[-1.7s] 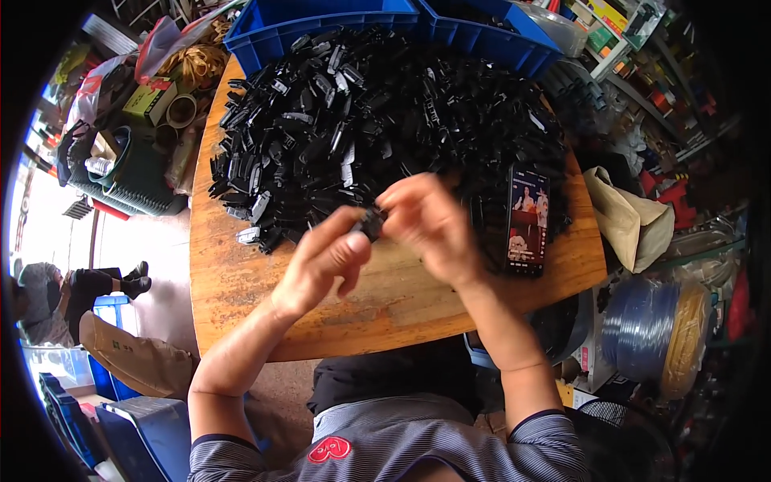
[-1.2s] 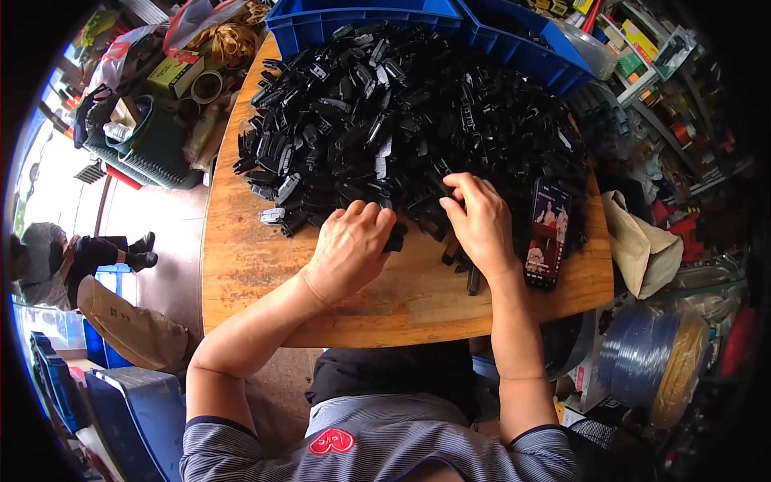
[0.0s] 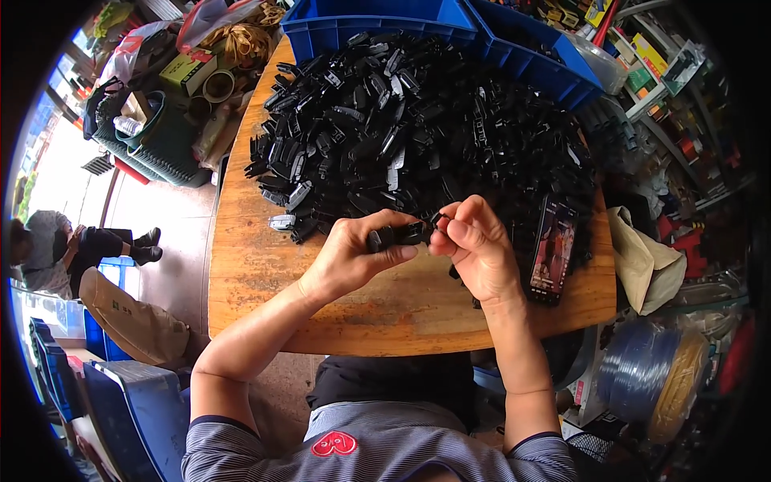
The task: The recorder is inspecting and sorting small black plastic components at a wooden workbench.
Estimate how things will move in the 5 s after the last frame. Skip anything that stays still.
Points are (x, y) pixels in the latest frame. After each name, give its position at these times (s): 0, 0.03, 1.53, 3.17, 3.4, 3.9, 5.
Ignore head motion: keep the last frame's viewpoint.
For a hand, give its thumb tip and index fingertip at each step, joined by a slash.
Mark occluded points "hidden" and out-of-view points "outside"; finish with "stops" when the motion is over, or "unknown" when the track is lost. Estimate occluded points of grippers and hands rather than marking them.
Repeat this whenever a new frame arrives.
bunch of black plastic clips: (392, 237) (391, 237) (371, 240) (355, 212) (345, 200) (356, 192) (374, 221)
left hand: (417, 255)/(415, 226) (416, 254)/(414, 226) (372, 244)/(372, 224) (390, 228)/(384, 217) (377, 205)/(371, 214) (383, 205)/(378, 192) (398, 242)/(398, 217)
right hand: (453, 222)/(458, 212) (450, 224)/(454, 215) (489, 209)/(491, 205) (448, 240)/(451, 225) (448, 234)/(450, 223) (348, 408)/(345, 400) (464, 209)/(475, 179)

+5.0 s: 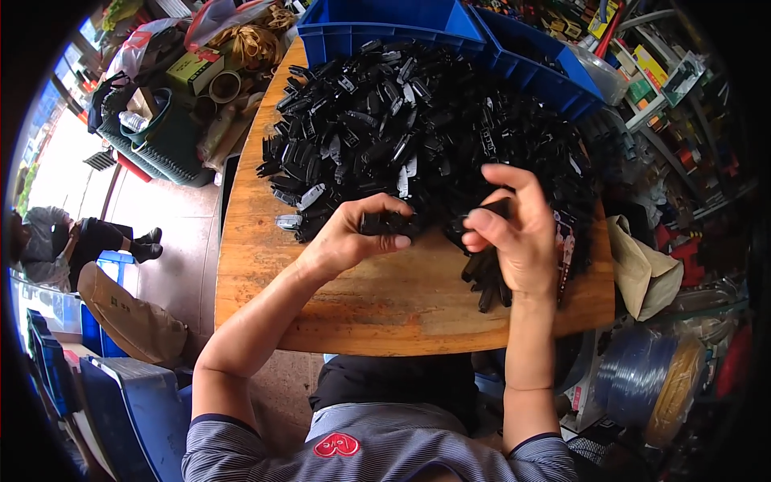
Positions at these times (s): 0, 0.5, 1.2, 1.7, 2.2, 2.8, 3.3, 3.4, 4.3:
bunch of black plastic clips: (385, 224) (387, 228) (385, 240) (399, 231) (502, 53) hidden hidden hidden hidden
bunch of black plastic clips: hidden hidden hidden hidden hidden hidden (403, 218) (409, 225) (420, 243)
left hand: (409, 245)/(409, 221) (411, 249)/(411, 220) (403, 253)/(403, 226) (427, 254)/(423, 238) (543, 39)/(540, 50) (444, 202)/(447, 194) (391, 223)/(414, 215) (397, 230)/(417, 223) (411, 255)/(418, 225)
right hand: (475, 214)/(485, 186) (442, 219)/(441, 219) (432, 232)/(432, 238) (428, 228)/(431, 220) (488, 202)/(496, 186) (506, 193)/(505, 188) (486, 221)/(485, 211) (484, 222)/(487, 214) (439, 232)/(434, 229)

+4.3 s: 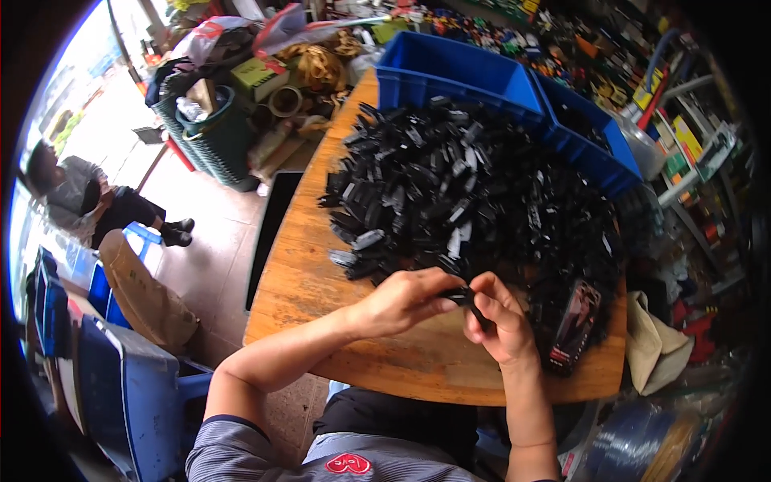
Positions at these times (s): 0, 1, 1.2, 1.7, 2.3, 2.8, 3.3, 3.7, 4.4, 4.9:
bunch of black plastic clips: (464, 299) (384, 190) (411, 262) (426, 301) (419, 283) (437, 288) (456, 292) (468, 288) (463, 299) (463, 298)
left hand: (454, 309)/(465, 283) (402, 208)/(398, 210) (430, 273)/(424, 257) (418, 290)/(432, 283) (428, 293)/(451, 278) (436, 343)/(456, 322) (463, 314)/(467, 292) (468, 308)/(469, 286) (465, 319)/(462, 294) (479, 310)/(482, 304)
right hand: (483, 293)/(478, 288) (540, 267)/(538, 261) (517, 273)/(517, 270) (547, 270)/(549, 269) (519, 284)/(521, 270) (543, 271)/(539, 260) (496, 283)/(488, 274) (502, 285)/(483, 272) (489, 297)/(478, 282) (491, 296)/(481, 286)

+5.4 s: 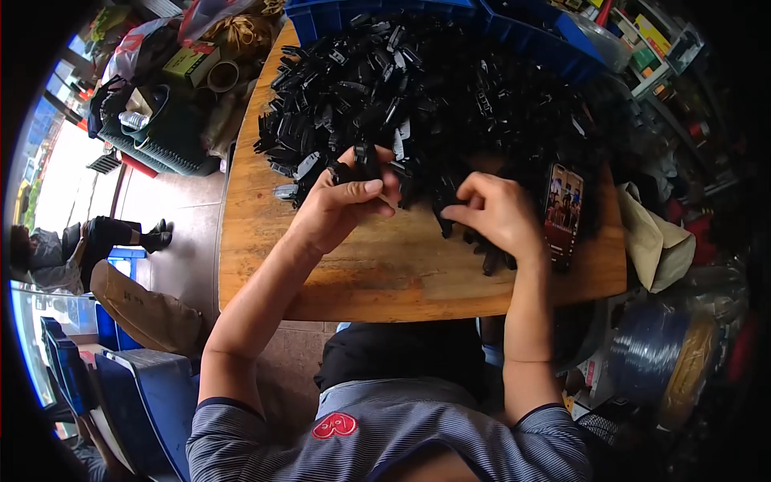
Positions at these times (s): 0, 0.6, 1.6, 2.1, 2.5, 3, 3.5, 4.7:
bunch of black plastic clips: (357, 166) (363, 190) (379, 207) (378, 214) (380, 204) (382, 192) (515, 9) hidden
black plastic clip lever: (443, 222) (443, 222) (434, 212) (434, 231) (413, 226) hidden hidden hidden
left hand: (376, 180)/(382, 163) (399, 194)/(399, 188) (407, 225)/(403, 198) (407, 232)/(400, 203) (405, 225)/(400, 210) (409, 214)/(413, 195) outside/(520, 1) (406, 224)/(412, 214)
right hand: (453, 201)/(467, 193) (429, 194)/(436, 188) (439, 202)/(425, 190) (432, 212)/(416, 202) (418, 211)/(405, 196) (482, 261)/(508, 239) (457, 200)/(462, 194) (460, 184)/(467, 169)

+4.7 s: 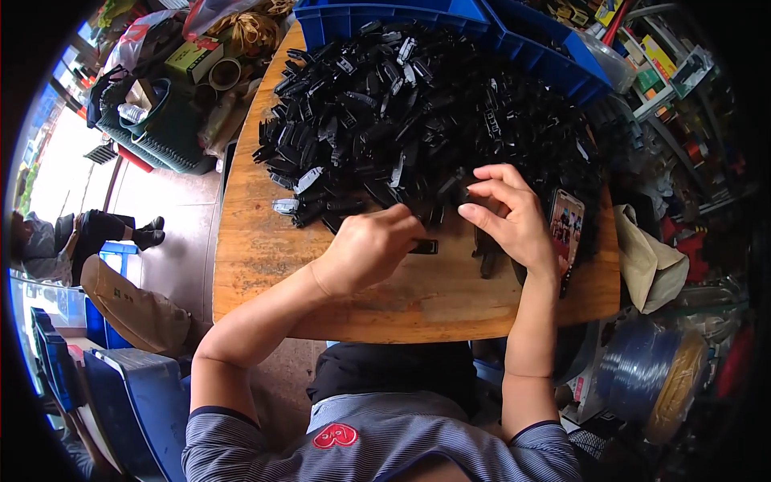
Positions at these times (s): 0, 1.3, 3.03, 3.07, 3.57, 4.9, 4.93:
bunch of black plastic clips: (422, 247) (426, 226) (414, 222) (412, 220) (417, 218) (404, 220) (401, 217)
left hand: (410, 243)/(417, 233) (418, 239)/(419, 216) (426, 235)/(428, 206) (426, 237)/(428, 207) (435, 222)/(432, 218) (415, 233)/(422, 200) (414, 233)/(422, 199)
right hand: (468, 206)/(474, 191) (440, 222)/(427, 202) (455, 214)/(445, 205) (453, 217)/(444, 207) (447, 214)/(429, 199) (457, 206)/(451, 199) (456, 208)/(450, 201)

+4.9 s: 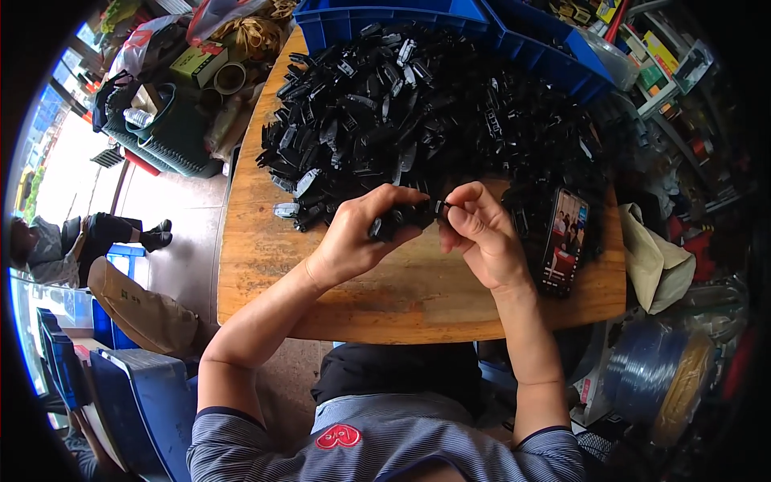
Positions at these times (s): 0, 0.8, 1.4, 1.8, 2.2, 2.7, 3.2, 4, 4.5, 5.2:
bunch of black plastic clips: (402, 218) (400, 222) (419, 146) hidden hidden hidden hidden hidden hidden hidden
black plastic clip: hidden hidden hidden hidden hidden (421, 215) (435, 215) (440, 225) (436, 225) (417, 200)
left hand: (416, 234)/(423, 200) (432, 239)/(434, 226) (448, 162)/(448, 150) (571, 17)/(560, 11) (439, 242)/(430, 223) (414, 234)/(424, 192) (425, 234)/(433, 208) (427, 230)/(434, 205) (424, 226)/(430, 205) (432, 215)/(431, 203)
right hand: (457, 208)/(451, 202) (426, 218)/(427, 209) (474, 226)/(488, 203) (475, 212)/(481, 209) (456, 224)/(465, 211) (466, 198)/(467, 191) (461, 195)/(443, 191) (456, 208)/(436, 194) (447, 213)/(424, 188) (487, 190)/(506, 191)

